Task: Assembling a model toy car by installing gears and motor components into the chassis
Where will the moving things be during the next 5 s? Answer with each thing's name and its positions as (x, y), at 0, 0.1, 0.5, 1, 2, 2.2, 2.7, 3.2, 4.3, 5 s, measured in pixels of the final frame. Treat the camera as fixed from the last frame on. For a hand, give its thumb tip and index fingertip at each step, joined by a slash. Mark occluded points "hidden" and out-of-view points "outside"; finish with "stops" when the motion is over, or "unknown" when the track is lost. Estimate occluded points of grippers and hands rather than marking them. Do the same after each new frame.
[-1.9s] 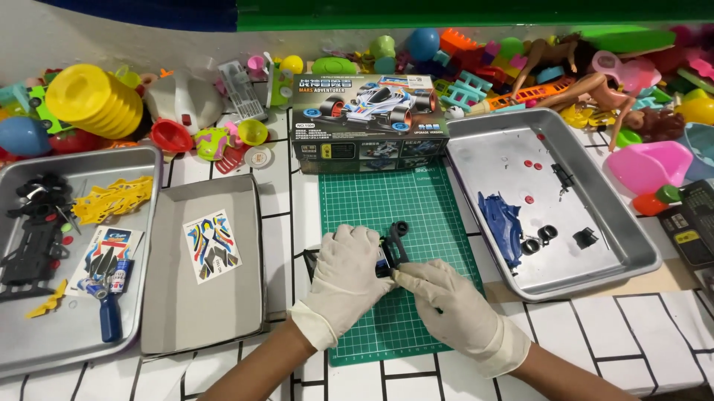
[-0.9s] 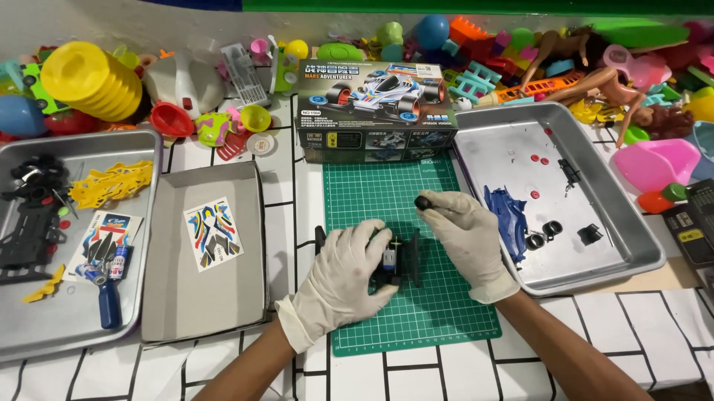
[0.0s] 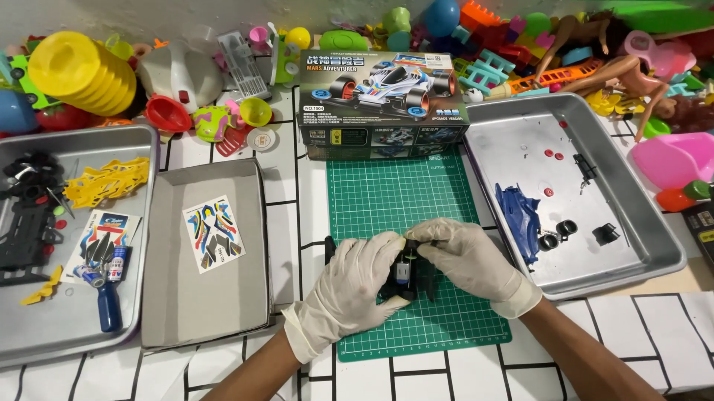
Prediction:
black toy car chassis: (390, 273) (391, 274) (392, 274) (393, 272) (388, 271) (386, 269) (384, 249) (399, 259) (423, 266) (423, 266)
black toy wheel: (411, 244) (411, 245) (412, 246) hidden hidden hidden (415, 226) (404, 222) (401, 232) (401, 232)
left hand: (410, 296)/(400, 240) (412, 295)/(399, 242) (412, 297)/(399, 243) (402, 305)/(396, 234) (393, 299)/(397, 229) (393, 306)/(390, 224) (373, 284)/(363, 222) (401, 324)/(375, 238) (380, 271)/(361, 247) (115, 266)/(74, 269)
right hand: (419, 248)/(407, 243) (419, 250)/(407, 244) (422, 250)/(408, 246) (405, 312)/(389, 238) (401, 309)/(387, 232) (415, 298)/(409, 218) (608, 234)/(599, 213) (593, 220)/(598, 204) (519, 222)/(513, 206) (518, 226)/(515, 208)

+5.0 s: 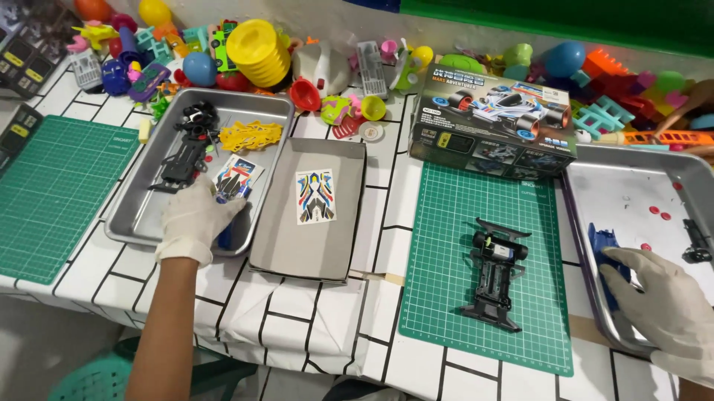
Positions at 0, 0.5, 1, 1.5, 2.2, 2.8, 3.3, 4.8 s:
blue and white AA battery: hidden hidden hidden (473, 239) (476, 287) (478, 294) (484, 301) (477, 293)
right hand: (606, 267)/(606, 251) (628, 263)/(627, 250) outside (711, 255)/(691, 245) (533, 296)/(524, 294) (507, 325)/(517, 284) (507, 318)/(510, 297) (510, 315)/(508, 292)

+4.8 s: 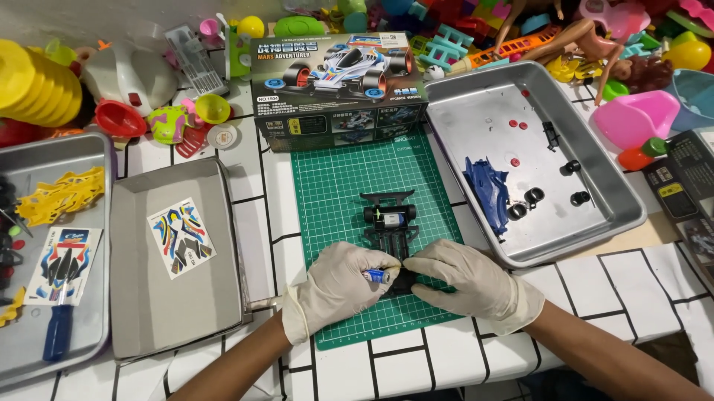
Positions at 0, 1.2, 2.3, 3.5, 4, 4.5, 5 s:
blue and white AA battery: (376, 275) (378, 271) (404, 244) (397, 248) (398, 249) (399, 246) (390, 247)
left hand: (387, 273)/(397, 272) (387, 255)/(389, 222) (404, 299)/(363, 227) (406, 303)/(364, 217) (384, 276)/(362, 205) (375, 255)/(387, 194) (372, 254)/(376, 190)
right hand: (411, 283)/(401, 265) (411, 270)/(406, 248) (402, 236)/(404, 221) (396, 252)/(394, 233) (404, 243)/(397, 228) (403, 253)/(405, 242) (388, 265)/(389, 257)

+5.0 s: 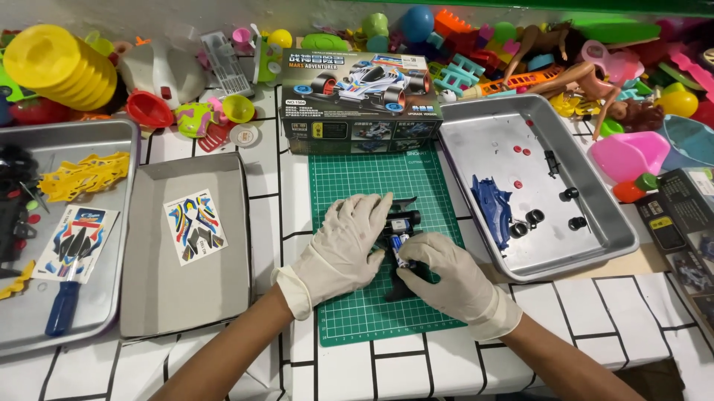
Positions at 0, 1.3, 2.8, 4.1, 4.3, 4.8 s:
black toy car chassis: (402, 250) (401, 239) (402, 275) (401, 279) (400, 279) (400, 270)
blue and white AA battery: (402, 251) (409, 231) (397, 266) (396, 273) (396, 271) (396, 259)
blue and white AA battery: hidden (400, 222) (408, 269) (407, 272) (407, 271) (406, 261)
left hand: (382, 257)/(391, 196) (400, 231)/(392, 225) (390, 244)/(388, 253) (391, 259)/(393, 247) (391, 260)/(392, 247) (388, 239)/(392, 246)
right hand: (398, 268)/(400, 260) (414, 245)/(422, 223) (408, 251)/(408, 237) (406, 256)/(409, 242) (406, 256)/(409, 243) (406, 254)/(406, 235)

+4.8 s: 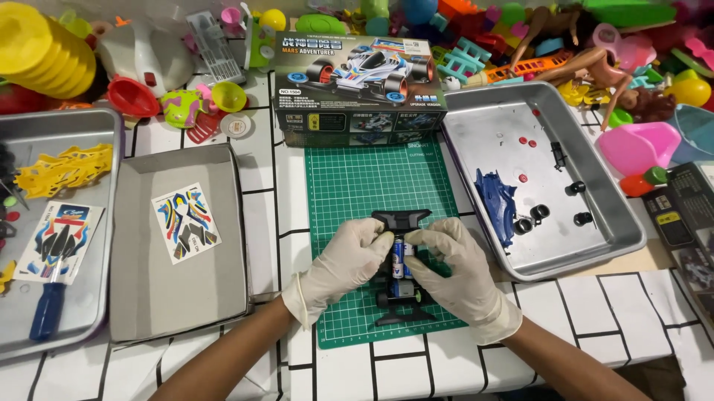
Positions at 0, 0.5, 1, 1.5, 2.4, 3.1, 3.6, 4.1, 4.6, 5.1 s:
black toy car chassis: (402, 267) (401, 264) (398, 260) (394, 270) (394, 268) (395, 276) (390, 269) (390, 269) (391, 266) (399, 250)
blue and white AA battery: (398, 258) (393, 258) (395, 266) (400, 279) (415, 234) (418, 247) (193, 221) (36, 263) (46, 278) (46, 278)
blue and white AA battery: (408, 261) (403, 261) hidden hidden (390, 249) hidden hidden (30, 269) (10, 267) (10, 267)
left hand: (390, 236)/(393, 243) (389, 230)/(368, 246) (390, 226)/(381, 235) (394, 241)/(378, 228) (406, 244)/(376, 247) (411, 252)/(409, 247) (218, 228)/(217, 208) (65, 264)/(30, 274) (382, 238)/(369, 231) (389, 219)/(384, 207)
right hand: (408, 254)/(409, 235) (409, 251)/(405, 238) (401, 261)/(406, 248) (407, 256)/(407, 257) (428, 225)/(433, 218) (425, 233)/(435, 230) (445, 238)/(436, 230) (419, 242)/(411, 239) (416, 241)/(408, 227) (420, 242)/(413, 221)

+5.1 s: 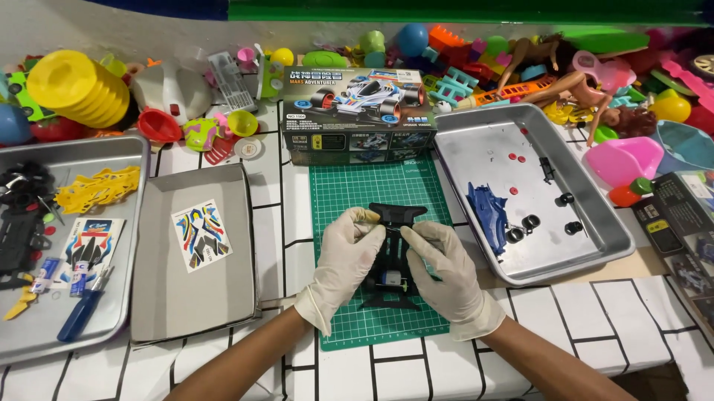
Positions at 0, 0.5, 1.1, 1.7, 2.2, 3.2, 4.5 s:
right hand: (412, 248)/(404, 228) (409, 252)/(398, 234) (538, 227)/(529, 218) (548, 224)/(535, 219) (574, 191)/(566, 183) (548, 182)/(553, 158) (538, 185)/(547, 162)

